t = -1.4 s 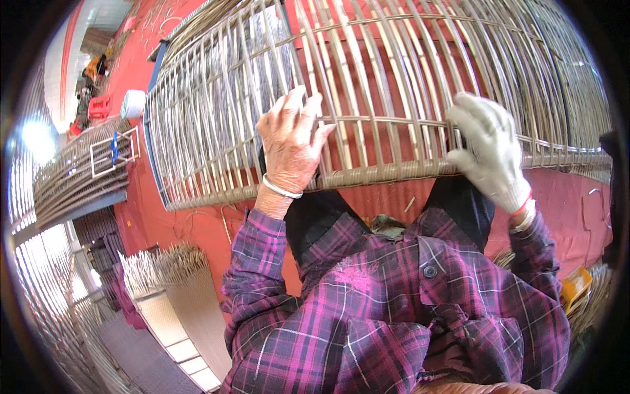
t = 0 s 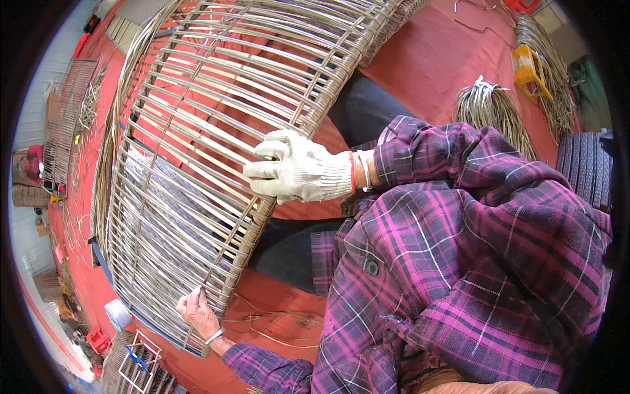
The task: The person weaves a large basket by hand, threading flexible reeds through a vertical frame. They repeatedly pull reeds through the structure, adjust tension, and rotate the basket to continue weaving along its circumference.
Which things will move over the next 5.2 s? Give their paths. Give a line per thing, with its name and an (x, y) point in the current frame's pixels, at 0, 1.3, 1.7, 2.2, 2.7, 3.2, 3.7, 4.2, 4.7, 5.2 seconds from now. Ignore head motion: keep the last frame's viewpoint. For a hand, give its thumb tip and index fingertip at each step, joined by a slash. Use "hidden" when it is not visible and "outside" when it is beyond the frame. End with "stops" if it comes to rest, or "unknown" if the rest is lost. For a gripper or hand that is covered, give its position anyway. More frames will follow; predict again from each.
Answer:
large wicker basket frame: (217, 133) (245, 4) outside (261, 2) outside (206, 135) stops
bunch of long flat reed strips: hidden hidden hidden hidden (479, 94) (541, 65) (200, 228) (230, 383) (298, 366) (278, 282)
left hand: (202, 293)/(199, 289) (212, 149)/(214, 141) (227, 137)/(229, 129) (237, 157)/(238, 132) (246, 141)/(246, 122) (407, 69)/(359, 34) (160, 360)/(164, 355) outside outside (335, 272)/(281, 260)
right hand: (280, 201)/(262, 188) (465, 125)/(473, 119) (463, 112)/(462, 119) (482, 108)/(479, 107) (472, 105)/(473, 110) (424, 54)/(420, 74) (391, 41)/(352, 37) outside/(359, 2) (294, 325)/(293, 311) (258, 274)/(249, 260)

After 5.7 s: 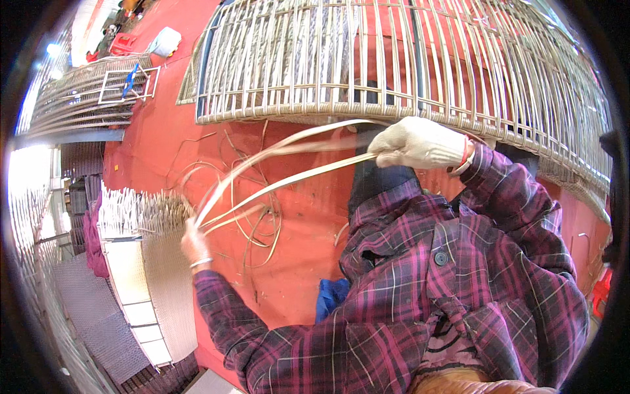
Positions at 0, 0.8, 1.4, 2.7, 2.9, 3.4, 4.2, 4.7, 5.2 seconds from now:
large wicker basket frame: (415, 57) (415, 57) (415, 57) (415, 57) (415, 57) (415, 57) (421, 31) (425, 51) (411, 44)
bunch of long flat reed strips: (285, 180) (345, 159) (366, 146) (377, 121) (396, 126) (393, 141) (176, 101) (204, 123) (183, 125)
left hand: (195, 229)/(194, 219) (324, 167)/(328, 161) (283, 166)/(286, 162) (368, 142)/(371, 139) (381, 149)/(384, 144) (396, 145)/(405, 147) (179, 109)/(182, 106) (199, 128)/(202, 126) (182, 140)/(183, 136)
right hand: (379, 163)/(374, 157) (383, 149)/(382, 146) (440, 140)/(442, 136) (437, 99)/(435, 71) (415, 132)/(401, 109) (406, 142)/(387, 134) (370, 120)/(359, 82) (438, 168)/(427, 123) (449, 166)/(443, 120)

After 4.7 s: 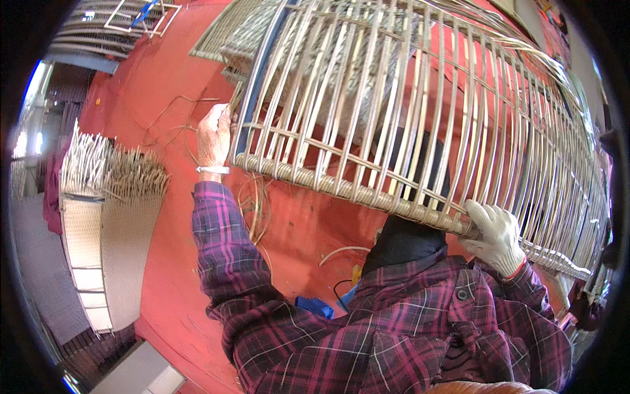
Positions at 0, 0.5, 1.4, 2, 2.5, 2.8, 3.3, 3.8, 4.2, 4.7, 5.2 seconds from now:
large wicker basket frame: (482, 133) (474, 123) (326, 113) stops
bunch of long flat reed strips: (233, 103) (221, 104) (231, 99) (244, 99) (246, 100) (243, 92) (243, 96) (269, 82) (257, 95) (264, 91) (274, 89)
left hand: (227, 108)/(229, 105) (213, 122)/(215, 118) (222, 109)/(234, 105) (233, 117)/(243, 108) (245, 102)/(255, 93) (243, 95)/(246, 86) (245, 90)/(248, 79) (262, 90)/(269, 82) (253, 100)/(252, 98) (261, 96)/(263, 91) (253, 84)/(260, 72)
right hand: (461, 240)/(470, 206) (471, 242)/(483, 209) (232, 70)/(241, 63) (226, 71)/(235, 70) (228, 70)/(225, 72) (218, 56)/(216, 55) (229, 75)/(239, 72) (273, 75)/(267, 77) (274, 93)/(271, 93) (267, 87)/(265, 91) (298, 83)/(286, 89)

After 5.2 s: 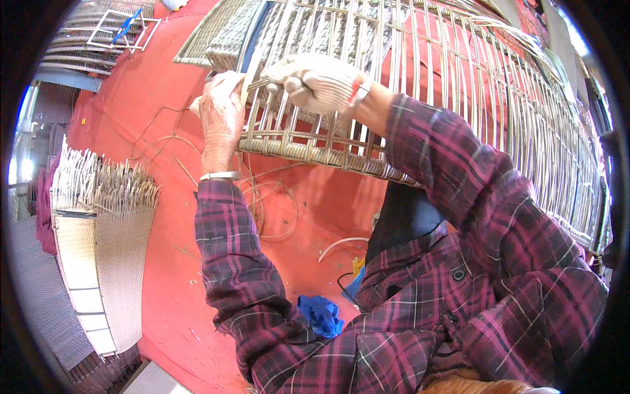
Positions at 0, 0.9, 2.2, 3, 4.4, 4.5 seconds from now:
bunch of long flat reed strips: (256, 85) (353, 71) (263, 106) (310, 88) (376, 100) (380, 102)
left hand: (236, 83)/(242, 72) (333, 72)/(347, 67) (248, 111)/(252, 109) (294, 86)/(306, 74) (356, 104)/(375, 97) (358, 107)/(380, 98)
right hand: (277, 77)/(267, 84) (370, 66)/(359, 65) (291, 76)/(284, 69) (328, 99)/(312, 92) (393, 104)/(377, 95) (392, 109)/(376, 97)

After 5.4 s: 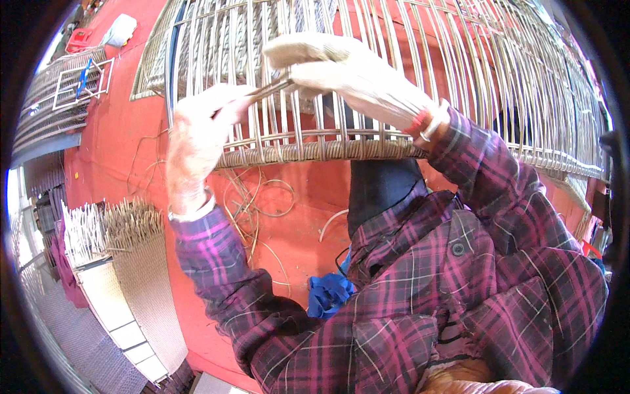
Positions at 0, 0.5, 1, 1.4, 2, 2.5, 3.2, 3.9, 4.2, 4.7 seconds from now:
bunch of long flat reed strips: (266, 91) (233, 109) (221, 122) (234, 107) (284, 67) (327, 71) (332, 97) (270, 96) (268, 98) (271, 89)
left hand: (243, 104)/(247, 94) (236, 113)/(231, 112) (207, 130)/(205, 138) (229, 104)/(231, 111) (227, 95)/(225, 82) (309, 77)/(308, 73) (328, 102)/(328, 100) (254, 113)/(257, 103) (257, 107)/(262, 101) (255, 95)/(253, 83)
right hand: (298, 78)/(272, 62) (253, 109)/(249, 106) (247, 110)/(239, 107) (254, 114)/(247, 113) (334, 55)/(332, 60) (354, 71)/(341, 70) (338, 96)/(330, 86) (297, 80)/(290, 95) (273, 104)/(272, 100) (288, 97)/(287, 97)

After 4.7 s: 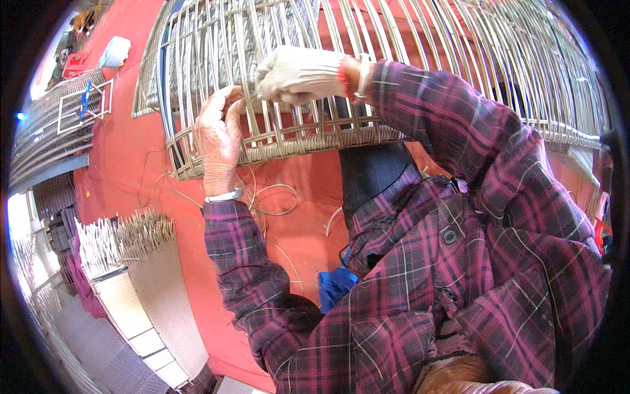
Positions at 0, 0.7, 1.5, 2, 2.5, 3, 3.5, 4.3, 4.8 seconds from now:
bunch of long flat reed strips: (248, 96) (283, 94) (286, 79) (298, 71) (331, 60) (332, 74) (376, 60) (374, 68) (426, 58)
left hand: (235, 103)/(233, 91) (269, 99)/(269, 96) (265, 82)/(265, 75) (285, 83)/(285, 77) (306, 66)/(305, 58) (324, 80)/(323, 79) (351, 64)/(351, 57) (365, 70)/(359, 69) (414, 57)/(413, 55)
right hand: (263, 100)/(262, 101) (277, 94)/(285, 95) (312, 89)/(315, 87) (323, 68)/(322, 74) (364, 67)/(357, 70) (351, 66)/(358, 77) (403, 67)/(399, 70) (386, 72)/(396, 83) (440, 61)/(431, 59)

